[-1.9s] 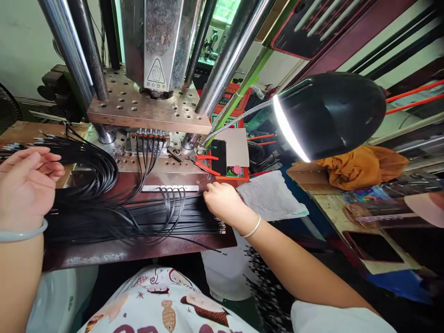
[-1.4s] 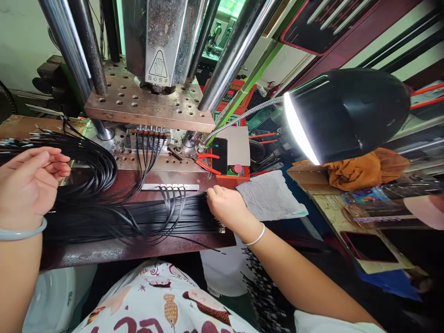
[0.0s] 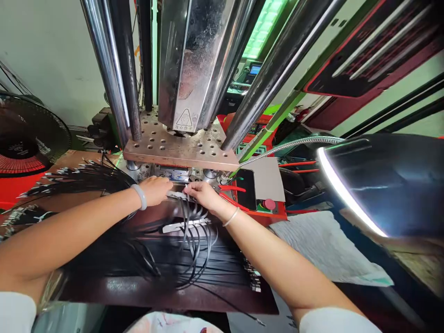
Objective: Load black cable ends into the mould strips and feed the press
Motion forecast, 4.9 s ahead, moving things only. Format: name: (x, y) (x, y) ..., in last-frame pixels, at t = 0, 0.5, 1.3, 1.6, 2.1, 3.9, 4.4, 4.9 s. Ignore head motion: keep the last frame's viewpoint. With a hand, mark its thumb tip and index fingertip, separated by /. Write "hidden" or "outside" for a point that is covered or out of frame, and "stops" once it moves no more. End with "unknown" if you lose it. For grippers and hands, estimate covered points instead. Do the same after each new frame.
slotted metal mould strip: (186, 225) (186, 225) (186, 222) (179, 198) (176, 168) (170, 165) stops
slotted metal mould strip: (176, 194) (187, 198) stops
small bunch of black cables: (191, 231) (149, 248) (111, 196) hidden hidden hidden hidden hidden
small bunch of black cables: (200, 261) (200, 261) (192, 255) (183, 233) (165, 200) stops
left hand: (166, 193)/(165, 190) (168, 202)/(173, 208) (109, 173)/(92, 180) (158, 194)/(161, 193) (163, 170)/(168, 166) unknown
right hand: (187, 188)/(187, 195) (278, 275)/(257, 264) (210, 223)/(210, 221) (201, 198)/(198, 197) (193, 168)/(184, 164) (200, 182)/(196, 178) (181, 172)/(178, 167) outside

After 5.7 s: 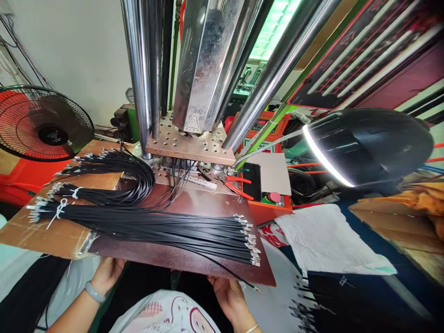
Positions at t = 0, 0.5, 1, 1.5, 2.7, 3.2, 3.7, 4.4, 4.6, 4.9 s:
slotted metal mould strip: (201, 181) (201, 181) (201, 181) (199, 181) (195, 213) stops
small bunch of black cables: hidden hidden hidden hidden (223, 204) (227, 200) (195, 199) (181, 188) (186, 196) (203, 231)
left hand: (121, 242)/(117, 232) (122, 288)/(129, 286) unknown
right hand: (229, 271)/(220, 263) (204, 306)/(202, 303) (227, 252)/(222, 231) (214, 186)/(211, 186) (267, 214)/(269, 211) (254, 209)/(248, 200) unknown

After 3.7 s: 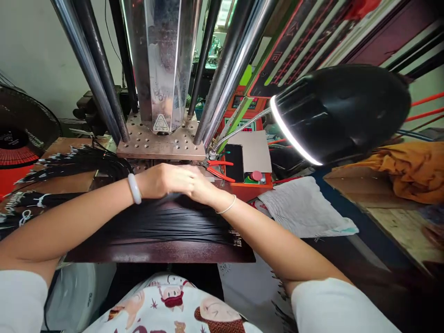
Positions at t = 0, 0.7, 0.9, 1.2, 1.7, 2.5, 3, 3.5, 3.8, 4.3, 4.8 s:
slotted metal mould strip: (176, 206) (176, 206) (176, 206) (176, 206) (176, 206) (185, 204) (178, 205) (182, 204) (182, 204) (186, 204) (179, 205)
small bunch of black cables: (170, 194) (158, 183) (166, 190) (183, 224) (179, 223) (183, 231) stops
left hand: (187, 188)/(190, 191) (182, 178)/(182, 175) (180, 184)/(182, 182) (179, 194)/(182, 195) (167, 193)/(174, 197) (179, 207)/(181, 210) (169, 197)/(173, 201) (171, 205)/(175, 210) (170, 202)/(175, 206) (171, 208)/(172, 213) (116, 167)/(113, 157)

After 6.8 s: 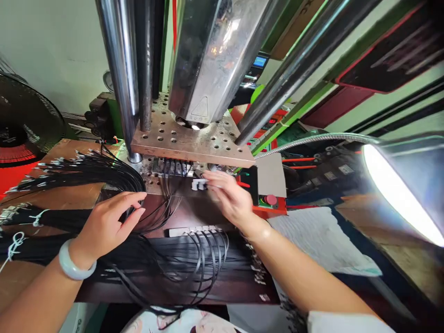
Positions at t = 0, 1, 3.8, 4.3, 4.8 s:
slotted metal mould strip: (172, 162) (186, 165) (188, 200) stops
small bunch of black cables: (169, 197) (180, 200) (117, 201) hidden hidden
left hand: (139, 208)/(146, 194) (165, 162)/(162, 168) (108, 265)/(103, 256) (112, 273)/(110, 261) outside/(5, 241)
right hand: (214, 186)/(205, 184) (202, 168)/(204, 172) (230, 287)/(218, 267) unknown

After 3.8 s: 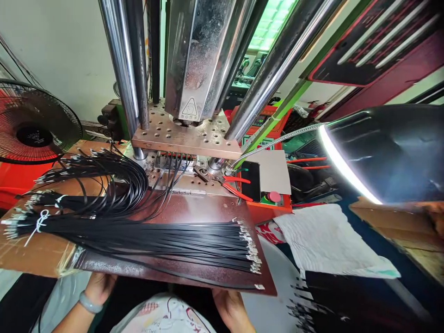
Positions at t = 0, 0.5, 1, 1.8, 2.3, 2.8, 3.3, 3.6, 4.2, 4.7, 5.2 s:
slotted metal mould strip: (186, 191) (186, 191) (186, 191) (186, 191) (186, 191) (186, 191) (180, 191) (196, 208) (215, 204) stops
small bunch of black cables: hidden hidden hidden hidden hidden hidden hidden hidden hidden (203, 223) (225, 214)
tied bundle of black cables: (101, 204) (101, 204) (101, 204) (90, 207) (53, 155) (33, 145) (83, 197) stops
left hand: (114, 250)/(111, 243) (118, 256)/(116, 248) (32, 215)/(37, 215) (104, 257)/(111, 227) outside/(16, 156) outside (124, 219)/(127, 218) (178, 212)/(169, 212) (193, 267)/(198, 227) (187, 227)/(181, 221) (221, 228)/(204, 222)

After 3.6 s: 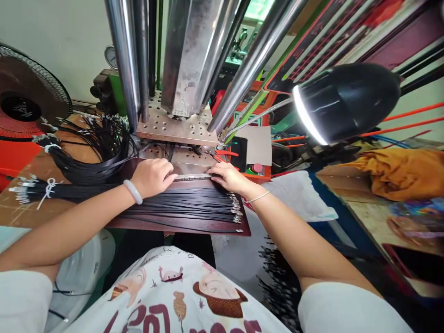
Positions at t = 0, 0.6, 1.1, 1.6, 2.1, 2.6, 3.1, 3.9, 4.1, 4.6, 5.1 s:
slotted metal mould strip: (191, 177) (207, 170) (207, 170) (207, 170) (207, 170) (207, 170) (207, 170) (207, 170) (194, 178) stops
small bunch of black cables: hidden hidden (197, 188) (216, 173) (218, 176) (210, 172) (195, 180) (172, 164) (180, 182) (190, 194) (191, 196)
left hand: (175, 177)/(168, 178) (189, 220)/(192, 190) (183, 192)/(177, 187) (213, 183)/(199, 181) (206, 183)/(194, 182) (206, 180)/(196, 180) (210, 170)/(213, 174) (192, 157)/(192, 159) (188, 166)/(192, 173) (194, 172)/(199, 178) (192, 174)/(199, 182)
right hand: (210, 176)/(204, 174) (243, 197)/(241, 191) (229, 211)/(231, 200) (224, 216)/(225, 205) (253, 192)/(245, 183) (222, 175)/(216, 164) unknown

